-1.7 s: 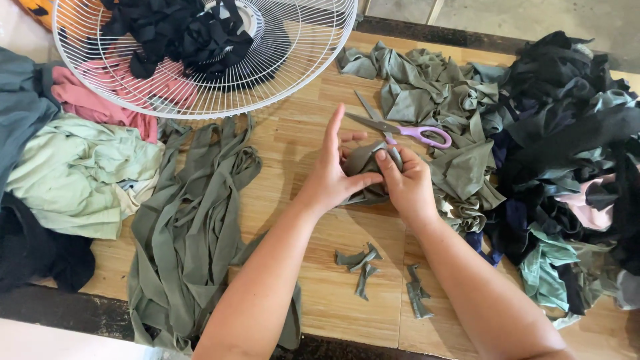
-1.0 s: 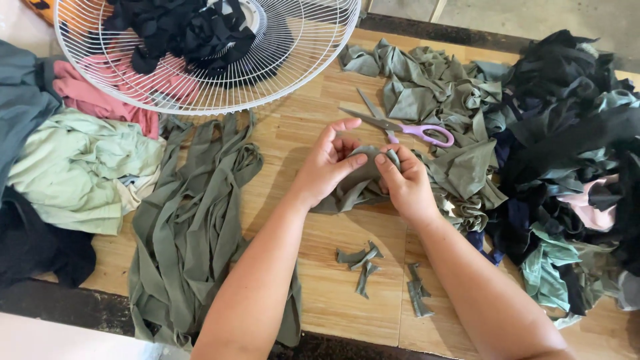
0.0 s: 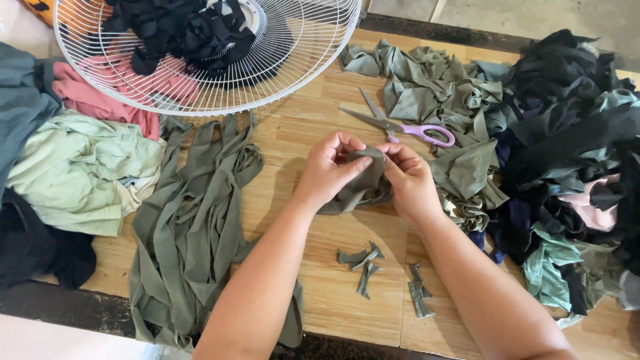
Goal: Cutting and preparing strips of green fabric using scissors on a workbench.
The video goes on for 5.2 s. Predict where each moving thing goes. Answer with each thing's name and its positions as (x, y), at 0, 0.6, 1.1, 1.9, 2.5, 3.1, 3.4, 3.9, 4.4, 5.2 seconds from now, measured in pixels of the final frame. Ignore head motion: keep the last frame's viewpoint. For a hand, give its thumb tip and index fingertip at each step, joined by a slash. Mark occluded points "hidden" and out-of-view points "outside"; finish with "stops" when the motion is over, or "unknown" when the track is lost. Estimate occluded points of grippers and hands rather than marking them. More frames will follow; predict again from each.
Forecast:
olive green fabric strip: (364, 180) (364, 183) (364, 180) (366, 188) (360, 179) (361, 178) (361, 180) (360, 183) (365, 182) (352, 188)
left hand: (370, 161)/(360, 150) (366, 174)/(368, 156) (365, 172)/(365, 152) (368, 180)/(368, 156) (360, 156)/(355, 139) (364, 158)/(357, 142) (364, 154)/(353, 141) (363, 156)/(350, 142) (367, 160)/(366, 156) (283, 121)/(287, 119)
right hand: (382, 158)/(378, 152) (385, 155)/(386, 145) (383, 169)/(378, 157) (381, 155)/(381, 148) (384, 156)/(382, 150) (374, 162)/(369, 156) (370, 163)/(365, 157) (378, 163)/(372, 158) (386, 154)/(373, 148) (374, 180)/(377, 188)

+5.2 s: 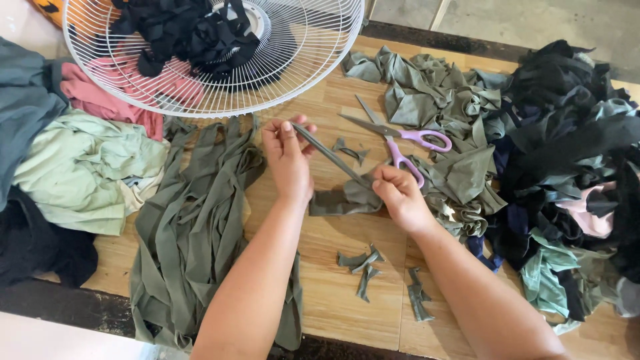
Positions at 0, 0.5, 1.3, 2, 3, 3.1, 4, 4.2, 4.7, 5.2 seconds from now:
olive green fabric strip: (356, 190) (353, 185) (342, 154) (391, 195) (333, 165) (341, 174) (337, 176) (360, 190) (365, 192) (360, 195)
left hand: (289, 123)/(292, 121) (288, 114)/(297, 119) (263, 122)/(278, 121) (383, 169)/(379, 163) (268, 118)/(270, 117) (291, 123)/(291, 122) (308, 125)/(309, 131) (342, 139)/(333, 125) (372, 176)/(375, 166) (366, 169)/(359, 159)
right hand: (378, 183)/(380, 191) (378, 182)/(372, 153) (408, 151)/(420, 132) (397, 167)/(391, 134) (437, 134)/(433, 122) (447, 133)/(442, 122) (382, 176)/(378, 170) (422, 156)/(402, 173) (385, 172)/(380, 176) (399, 157)/(409, 155)

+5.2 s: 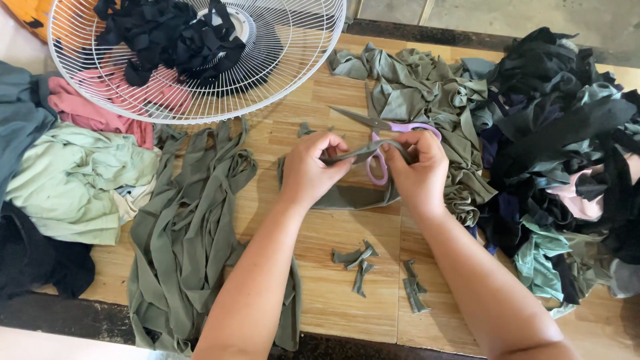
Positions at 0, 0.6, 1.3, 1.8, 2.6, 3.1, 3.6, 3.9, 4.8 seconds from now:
olive green fabric strip: (348, 188) (333, 179) (348, 186) (340, 193) (324, 186) (323, 180) (322, 176) (325, 175) (325, 171)
scissors with lilac handles: (386, 129) (386, 129) (386, 129) (390, 136) (414, 139) (386, 151) (378, 175) (369, 181) (365, 184)
left hand: (353, 161)/(344, 152) (339, 151)/(336, 139) (352, 147)/(354, 156) (344, 149)/(353, 143) (319, 133)/(312, 129) (321, 129)/(323, 115) (331, 136)/(325, 107) (333, 129)/(313, 95) (323, 121)/(303, 99)
right hand: (385, 148)/(395, 145) (354, 178)/(369, 153) (374, 156)/(379, 153) (407, 146)/(419, 136) (421, 167)/(416, 182) (402, 195)/(388, 183) (391, 216)/(394, 192) (383, 222)/(374, 207) (379, 216)/(376, 213)

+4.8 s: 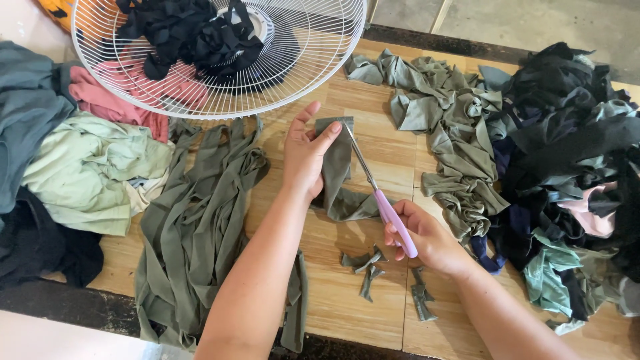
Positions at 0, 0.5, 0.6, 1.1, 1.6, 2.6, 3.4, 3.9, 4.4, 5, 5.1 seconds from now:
olive green fabric strip: (337, 176) (337, 176) (337, 176) (342, 176) (343, 177) (338, 176) (336, 177) (329, 180) (338, 186) (336, 189) (338, 192)
scissors with lilac handles: (377, 191) (379, 194) (380, 194) (387, 191) (385, 189) (393, 187) (396, 187) (396, 191) (397, 194) (399, 202) (396, 203)
left hand: (338, 127)/(318, 104) (337, 126)/(320, 121) (337, 125)/(319, 122) (351, 131)/(327, 126) (353, 135)/(329, 128) (341, 126)/(344, 129) (350, 135)/(357, 138) (337, 130)/(342, 135) (355, 152)/(355, 152) (350, 165)/(350, 165) (350, 170)/(351, 169)
right hand: (389, 224)/(385, 221) (385, 224)/(386, 230) (384, 224)/(386, 230) (392, 221)/(388, 225) (389, 218)/(388, 224) (396, 215)/(396, 219) (404, 215)/(398, 215) (408, 223)/(408, 222) (408, 222)/(410, 222) (411, 233)/(413, 229) (410, 233)/(412, 229)

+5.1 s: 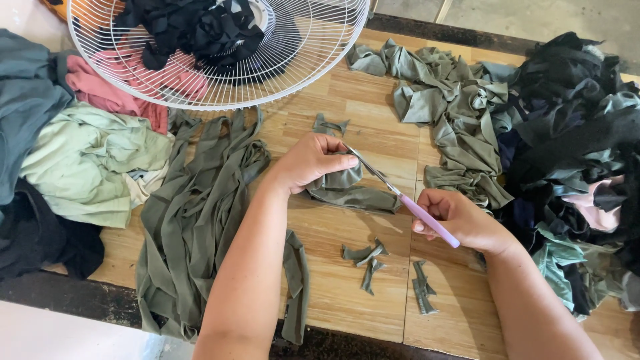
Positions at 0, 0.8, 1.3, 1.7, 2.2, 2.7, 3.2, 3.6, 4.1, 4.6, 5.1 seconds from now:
olive green fabric strip: (340, 184) (342, 189) (345, 192) (346, 182) (340, 181) (344, 218) (358, 173) (370, 167) (393, 167) (403, 165) (358, 171)
scissors with lilac handles: (400, 195) (405, 201) (404, 202) (435, 153) (414, 160) (426, 159) stops
left hand: (353, 161)/(354, 160) (352, 170)/(356, 171) (359, 180)/(361, 181) (361, 155)/(365, 148) (361, 152)/(361, 148) (342, 162)/(365, 162) (331, 142)/(313, 142) (307, 112)/(306, 110) (257, 124)/(256, 115) (258, 117)/(266, 113) (210, 117)/(211, 117)
right hand: (413, 226)/(415, 222) (417, 231)/(427, 226) (415, 233)/(428, 226) (432, 179)/(467, 161) (421, 197)/(441, 166) (372, 192)/(371, 186) (415, 147)/(414, 140) (438, 150)/(438, 144) (564, 132)/(557, 132) (559, 126)/(554, 123) (537, 120)/(538, 122)

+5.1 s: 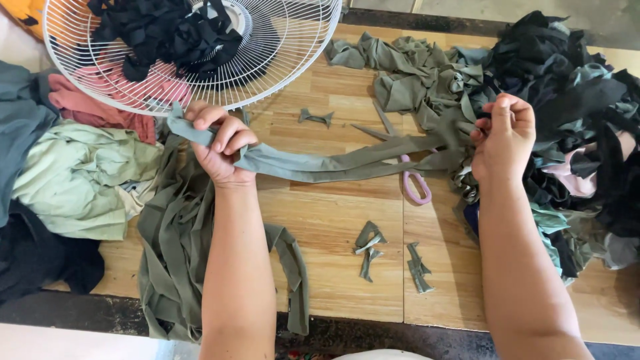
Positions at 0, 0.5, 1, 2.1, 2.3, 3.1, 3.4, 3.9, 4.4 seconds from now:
olive green fabric strip: (340, 164) (340, 161) (373, 164) (342, 186) (354, 185) (361, 158) (367, 158) (360, 164) (354, 165)
left hand: (190, 123)/(191, 123) (199, 119)/(201, 120) (346, 172)/(351, 165) (330, 174)/(336, 173) (338, 183)/(342, 184) (336, 150)/(343, 141) (297, 116)/(294, 109) (361, 146)/(367, 149) (348, 145)/(357, 139)
right hand: (506, 100)/(506, 102) (433, 132)/(439, 132) (406, 140)/(405, 145) (386, 144)/(378, 162) (374, 156)/(357, 178) (501, 113)/(486, 107) (509, 108)/(497, 104) (381, 143)/(369, 138) (374, 146)/(372, 144)

